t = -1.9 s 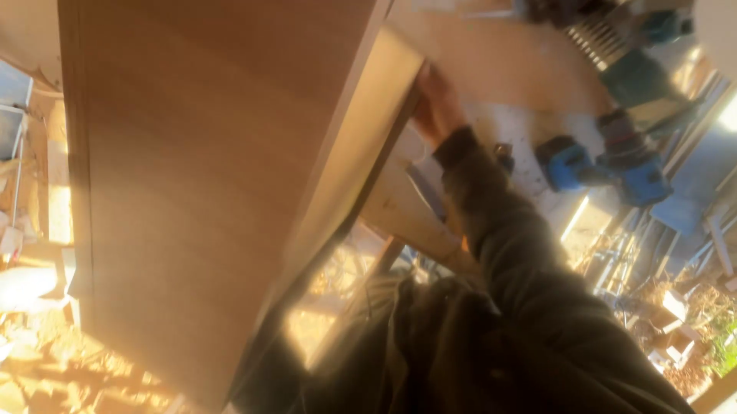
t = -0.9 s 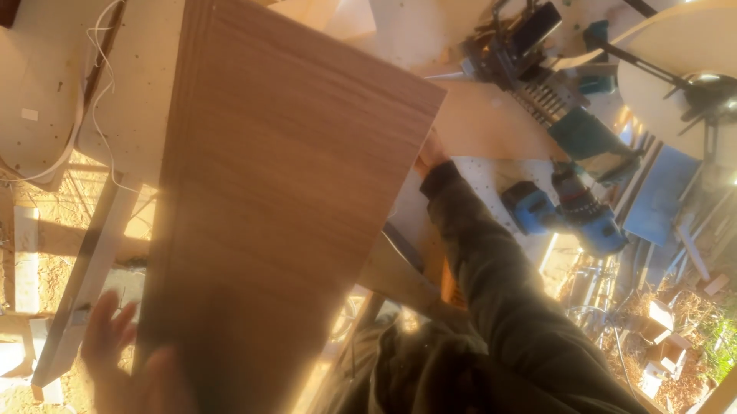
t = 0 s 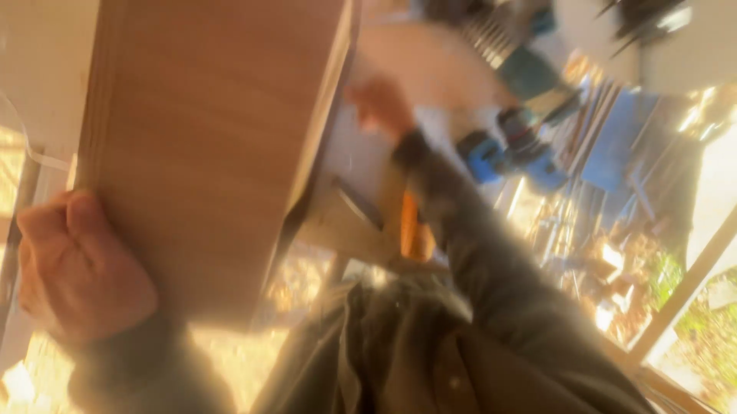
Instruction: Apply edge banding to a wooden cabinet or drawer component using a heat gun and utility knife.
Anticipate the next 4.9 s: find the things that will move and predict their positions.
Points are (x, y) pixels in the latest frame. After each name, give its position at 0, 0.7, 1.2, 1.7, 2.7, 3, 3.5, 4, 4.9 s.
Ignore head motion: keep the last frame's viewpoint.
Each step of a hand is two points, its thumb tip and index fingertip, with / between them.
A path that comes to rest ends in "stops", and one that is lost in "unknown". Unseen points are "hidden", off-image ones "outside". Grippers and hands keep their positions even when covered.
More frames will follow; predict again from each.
wooden cabinet box: (213, 144) (346, 162) stops
utility knife: (358, 204) (351, 214) (346, 220) (356, 203) outside outside outside outside outside
left hand: (69, 207)/(81, 210) (374, 313)/(299, 247) (404, 392)/(383, 359) outside outside outside outside outside outside
right hand: (351, 94)/(360, 100) (401, 266)/(400, 266) (358, 238)/(352, 227) (360, 209)/(358, 210) outside outside outside outside outside/(3, 133)

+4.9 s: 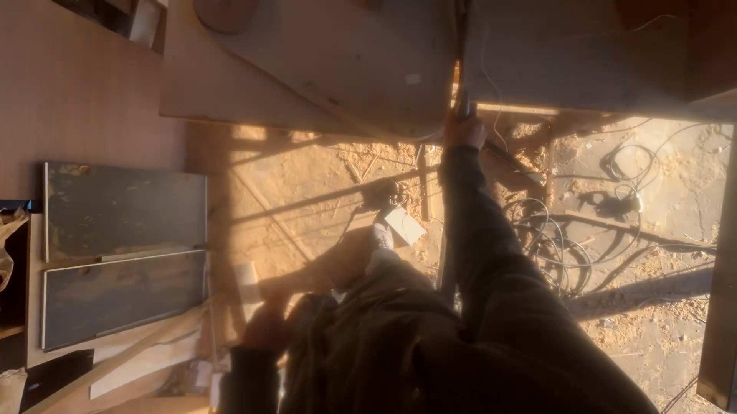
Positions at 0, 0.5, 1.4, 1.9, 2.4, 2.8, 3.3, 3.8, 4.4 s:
utility knife: (465, 108) (416, 104) (352, 132) (371, 103) (370, 108) (375, 99) (375, 98) (374, 104) (374, 106)
brown edge banding strip: (334, 112) (400, 110) (338, 102) (335, 108) (315, 101) stops
left hand: (309, 304)/(301, 286) (359, 85)/(354, 66) (327, 76)/(338, 72) (322, 67)/(338, 63) (363, 85)/(375, 78) (361, 84)/(377, 76) (367, 79)/(381, 71) stops
right hand: (453, 109)/(459, 119) (389, 103)/(392, 107) (339, 133)/(343, 142) (366, 103)/(381, 101) (365, 108)/(379, 105) (367, 103)/(385, 92) (368, 106)/(385, 91) (367, 114)/(384, 96) (366, 114)/(383, 98)

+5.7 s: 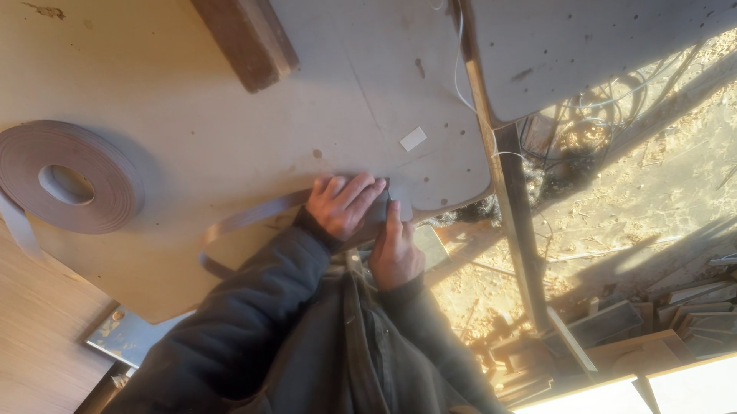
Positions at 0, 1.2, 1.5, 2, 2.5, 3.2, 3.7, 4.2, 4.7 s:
utility knife: (388, 209) (416, 212) (416, 205) (414, 208) (460, 235) (480, 246) (515, 201) (675, 271) outside
brown edge banding strip: (288, 201) (284, 218) (285, 206) (280, 194) (267, 201) (337, 213) (422, 197) (515, 260) (453, 229)
left hand: (365, 195)/(379, 178) (367, 197)/(368, 185) (367, 200)/(368, 185) (365, 208)/(364, 184) (357, 222)/(357, 198) (433, 233)/(426, 226) (394, 214)/(397, 203) (478, 287)/(488, 256) (373, 270)/(363, 256)
right hand: (383, 229)/(396, 202) (391, 212)/(401, 206) (389, 198)/(403, 198) (392, 201)/(404, 197) (437, 225)/(451, 225) (453, 235)/(454, 232) (486, 189)/(496, 193) (627, 247)/(636, 263) (578, 181)/(577, 176)

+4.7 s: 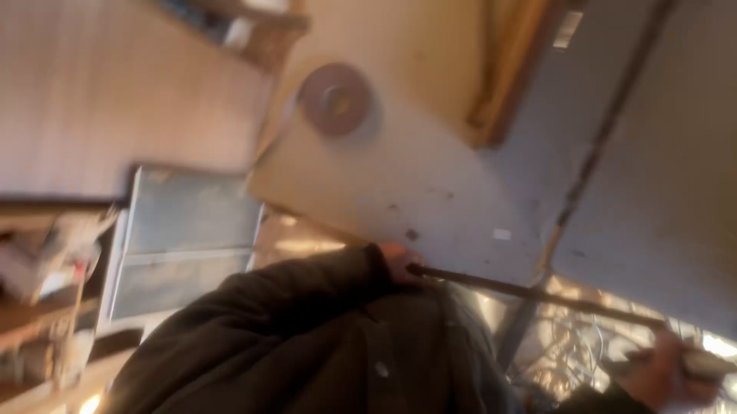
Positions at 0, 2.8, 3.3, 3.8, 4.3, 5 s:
utility knife: (691, 363) hidden (574, 276) outside outside outside
brown edge banding strip: (507, 289) (483, 236) (495, 246) (704, 295) outside outside
left hand: (422, 283)/(417, 273) (445, 222)/(450, 216) (453, 231)/(453, 228) (438, 187)/(448, 179) outside outside
right hand: (609, 298)/(608, 298) outside (595, 253)/(577, 241) outside outside outside

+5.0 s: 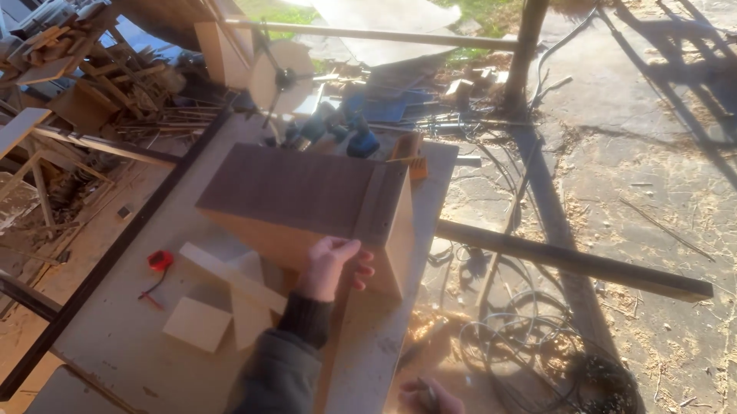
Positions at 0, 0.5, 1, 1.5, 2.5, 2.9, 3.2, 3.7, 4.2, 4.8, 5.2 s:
utility knife: (424, 397) (401, 386) outside outside outside outside outside outside outside outside outside
brown edge banding strip: (355, 247) (354, 238) (353, 237) (353, 242) outside outside outside outside outside outside outside
left hand: (353, 240)/(356, 244) (355, 230)/(341, 230) (355, 231)/(340, 243) (355, 236)/(354, 254) outside outside outside outside outside stops
right hand: (421, 385)/(411, 383) (382, 388)/(382, 383) outside outside outside outside outside outside outside outside outside

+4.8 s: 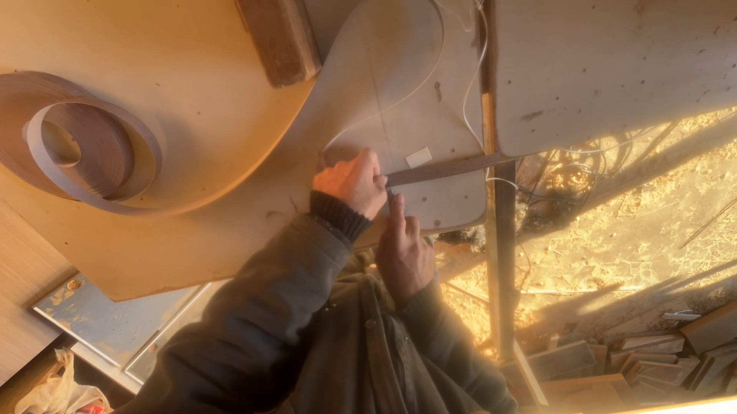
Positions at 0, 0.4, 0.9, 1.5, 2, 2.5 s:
utility knife: (390, 205) (390, 206) (393, 216) (449, 222) (470, 257) (523, 302)
brown edge banding strip: (336, 140) (334, 140) (334, 139) (335, 158) (358, 198) (370, 209)
short edge banding piece: hidden hidden hidden hidden (441, 241) (523, 261)
left hand: (380, 174)/(372, 173) (380, 174)/(371, 173) (380, 175)/(371, 173) (385, 207)/(384, 204) (399, 273)/(402, 271) (390, 275)/(406, 258)
right hand: (390, 226)/(403, 197) (393, 228)/(404, 199) (393, 234)/(405, 212) (434, 205)/(435, 204) (450, 240)/(460, 243) (502, 277)/(508, 283)

